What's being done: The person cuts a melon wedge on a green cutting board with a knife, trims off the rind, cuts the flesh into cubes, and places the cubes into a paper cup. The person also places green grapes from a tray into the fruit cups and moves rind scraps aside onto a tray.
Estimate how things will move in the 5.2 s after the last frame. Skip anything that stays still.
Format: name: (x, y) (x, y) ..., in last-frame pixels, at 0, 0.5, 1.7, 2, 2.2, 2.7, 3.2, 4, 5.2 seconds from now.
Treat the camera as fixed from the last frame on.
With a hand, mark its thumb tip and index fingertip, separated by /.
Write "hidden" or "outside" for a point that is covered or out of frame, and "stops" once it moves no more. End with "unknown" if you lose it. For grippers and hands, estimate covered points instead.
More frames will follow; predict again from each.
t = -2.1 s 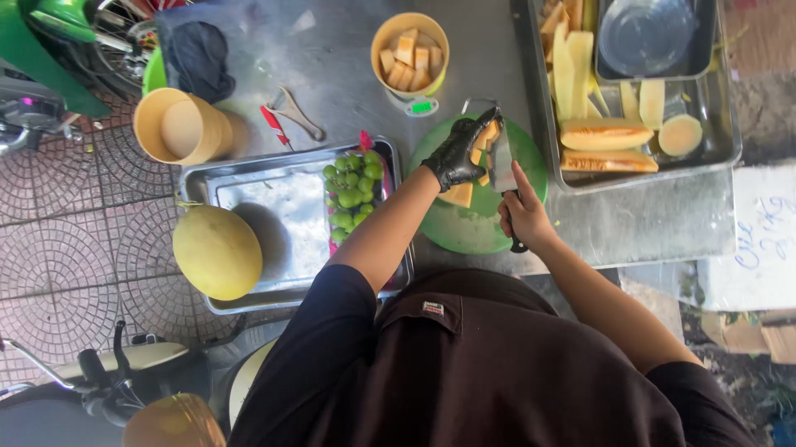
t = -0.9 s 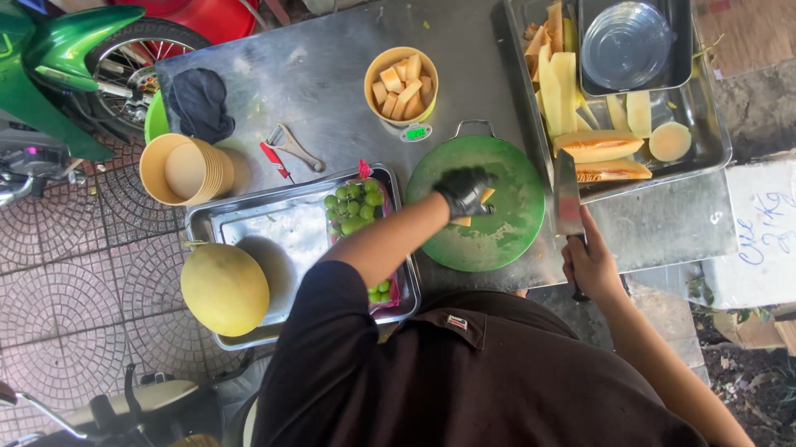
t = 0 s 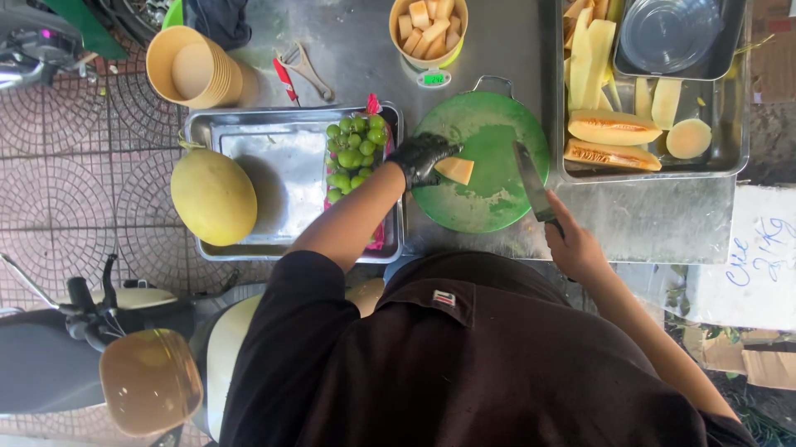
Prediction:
kitchen knife with black handle: (535, 189) (503, 193) (518, 199) (511, 170) (468, 103) (554, 173) (537, 186) (536, 204) (523, 189)
peeled melon wedge: (455, 170) (471, 173) (444, 167) (444, 167) (444, 167) (444, 167) (444, 167) (444, 167) (465, 160)
handful of melon cubes: hidden hidden (502, 158) (488, 133) (445, 64) (425, 31) hidden hidden hidden
left hand: (441, 183)/(460, 145) (467, 185)/(458, 163) (496, 148)/(495, 140) (478, 152)/(491, 116) (449, 89)/(454, 57) (376, 63)/(385, 24) (364, 88)/(365, 48) (424, 57)/(431, 18) (463, 176)/(463, 138)
right hand: (550, 229)/(555, 191) (521, 223)/(516, 196) (525, 216)/(529, 185) (520, 193)/(522, 159) (482, 131)/(482, 93) (556, 195)/(562, 160) (550, 228)/(551, 191) (550, 247)/(552, 212) (540, 225)/(540, 190)

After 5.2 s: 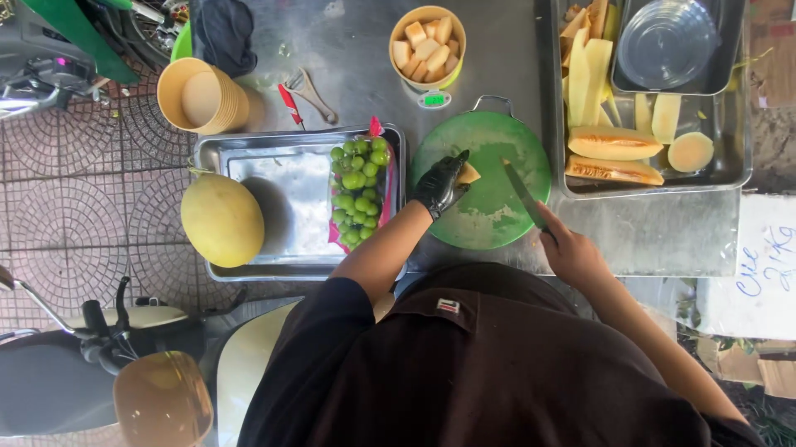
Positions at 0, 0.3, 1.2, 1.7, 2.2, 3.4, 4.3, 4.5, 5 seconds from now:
kitchen knife with black handle: (526, 202) (500, 197) (523, 201) (544, 193) (575, 196) (585, 218) (560, 210) (544, 188) (509, 173)
small melon cube: hidden hidden (508, 160) (470, 107) (436, 61) hidden hidden hidden hidden
left hand: (466, 188)/(466, 151) (468, 187)/(455, 156) (476, 184)/(482, 138) (508, 135)/(517, 129) (433, 58)/(428, 52) (437, 63)/(434, 42) (386, 30)/(389, 8) (353, 88)/(350, 62) (362, 193)/(333, 168)
right hand: (544, 238)/(542, 203) (518, 229)/(511, 194) (534, 232)/(534, 199) (554, 220)/(555, 180) (577, 228)/(588, 189) (582, 249)/(599, 214) (567, 258)/(573, 223) (550, 234)/(546, 204) (423, 210)/(409, 188)

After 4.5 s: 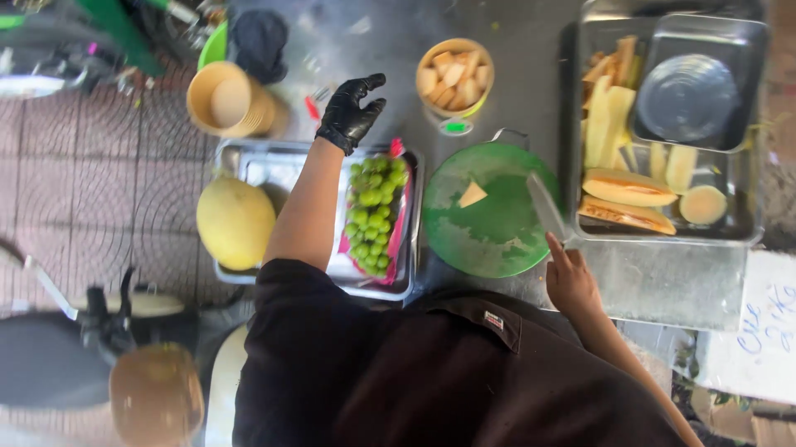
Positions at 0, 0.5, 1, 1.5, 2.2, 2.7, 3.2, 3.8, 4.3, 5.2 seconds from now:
kitchen knife with black handle: (550, 221) (519, 202) stops
bunch of green grapes in pink bag: (374, 214) (375, 199) (377, 202) (373, 204) (362, 204) (355, 201) (355, 201) (355, 201) (365, 199) (367, 210)
handful of green grapes: hidden hidden hidden hidden hidden (360, 170) (452, 98) (444, 88) (421, 93) (421, 93)
left hand: (378, 102)/(378, 76) (372, 203)/(347, 175) (352, 169)/(361, 162) (365, 216)/(356, 193) (346, 184)/(356, 176) (360, 148)/(366, 132) (444, 109)/(445, 92) (440, 99)/(440, 63) (354, 211)/(340, 179) (360, 202)/(344, 190)
right hand: (550, 266)/(550, 236) (430, 226)/(419, 203) (390, 199)/(377, 186) (380, 186)/(364, 172) (372, 192)/(371, 190) (393, 185)/(387, 187) (462, 112)/(470, 85) (469, 100)/(464, 81) (409, 200)/(401, 185) (387, 183)/(371, 181)

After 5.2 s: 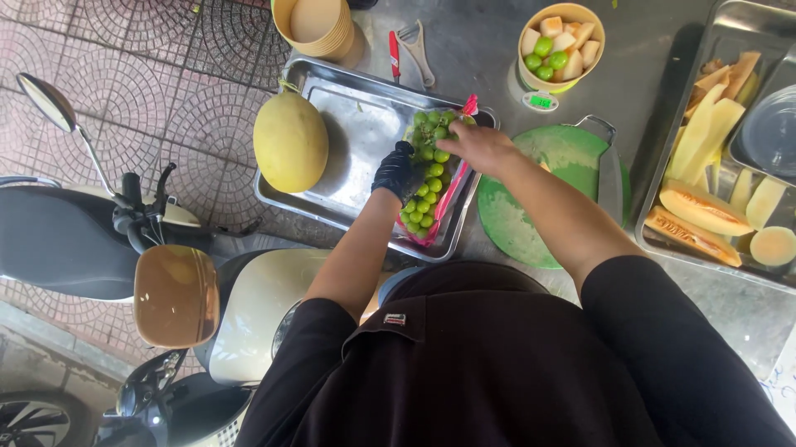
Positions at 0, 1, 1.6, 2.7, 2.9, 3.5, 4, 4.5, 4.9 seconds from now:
kitchen knife with black handle: (609, 192) (609, 192) (609, 192) (609, 192) (609, 192) (609, 192) (609, 192) (609, 192) (626, 224)
handful of green grapes: hidden (448, 140) (561, 74) (561, 56) (558, 55) (544, 67) (555, 79) stops
left hand: (422, 165)/(408, 149) (457, 166)/(426, 119) (444, 168)/(428, 126) (442, 167)/(426, 124) (442, 168)/(425, 125) (441, 169)/(425, 124) (440, 167)/(418, 122) (395, 152)/(404, 145) (459, 152)/(461, 125)
right hand: (458, 152)/(441, 145) (446, 147)/(446, 127) (553, 81)/(551, 58) (565, 63)/(561, 44) (562, 60)/(559, 42) (542, 73)/(537, 57) (563, 66)/(555, 36) (593, 234)/(601, 218) (588, 278)/(597, 261)

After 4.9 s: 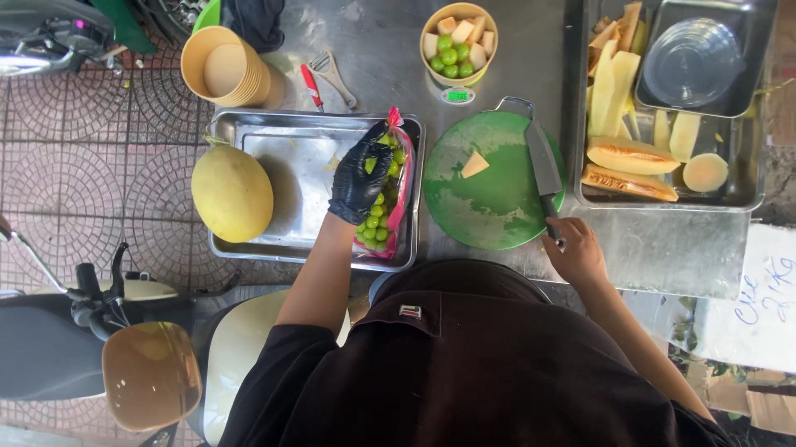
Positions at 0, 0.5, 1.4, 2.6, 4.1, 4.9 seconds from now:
left hand: (387, 152)/(382, 127) (362, 147)/(357, 119) (438, 74)/(443, 77) (342, 80)/(334, 65) (351, 44)/(350, 31) (373, 38)/(369, 26)
right hand: (545, 239)/(550, 221) (553, 247)/(557, 227) (596, 310)/(608, 289) (594, 312)/(606, 287) (600, 382)/(610, 347) (587, 374)/(600, 346)

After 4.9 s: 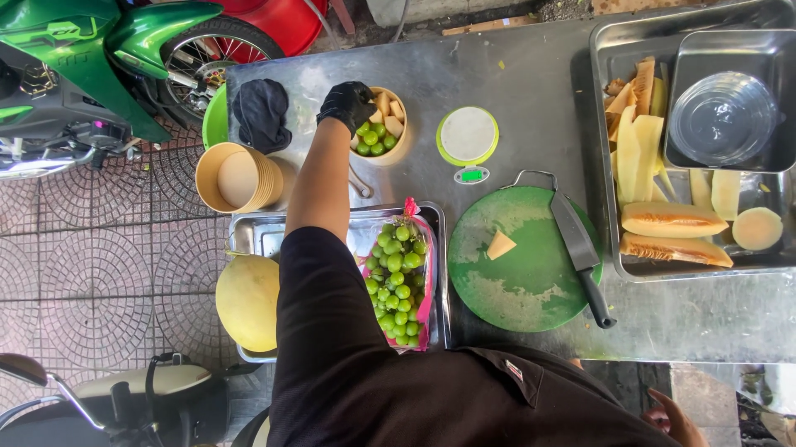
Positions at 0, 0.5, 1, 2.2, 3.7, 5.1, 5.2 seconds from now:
kitchen knife with black handle: (581, 255) (581, 255) (581, 255) (581, 255) (575, 260) outside outside
brown paper cup: (229, 178) (229, 178) (231, 154) (465, 119) stops
peeled melon wedge: (500, 245) (500, 245) (500, 245) (500, 245) (503, 229) (451, 110) (451, 110)
left hand: (375, 110)/(370, 98) (330, 94)/(328, 91) (268, 161)/(267, 161) (494, 193)/(492, 163) (497, 235)/(509, 223) (645, 125)/(657, 138) (676, 136)/(667, 149)
right hand: (638, 418)/(648, 386) (646, 393)/(655, 368) (643, 356)/(642, 326) (572, 298)/(585, 267) (579, 301)/(588, 263) (787, 370)/outside outside

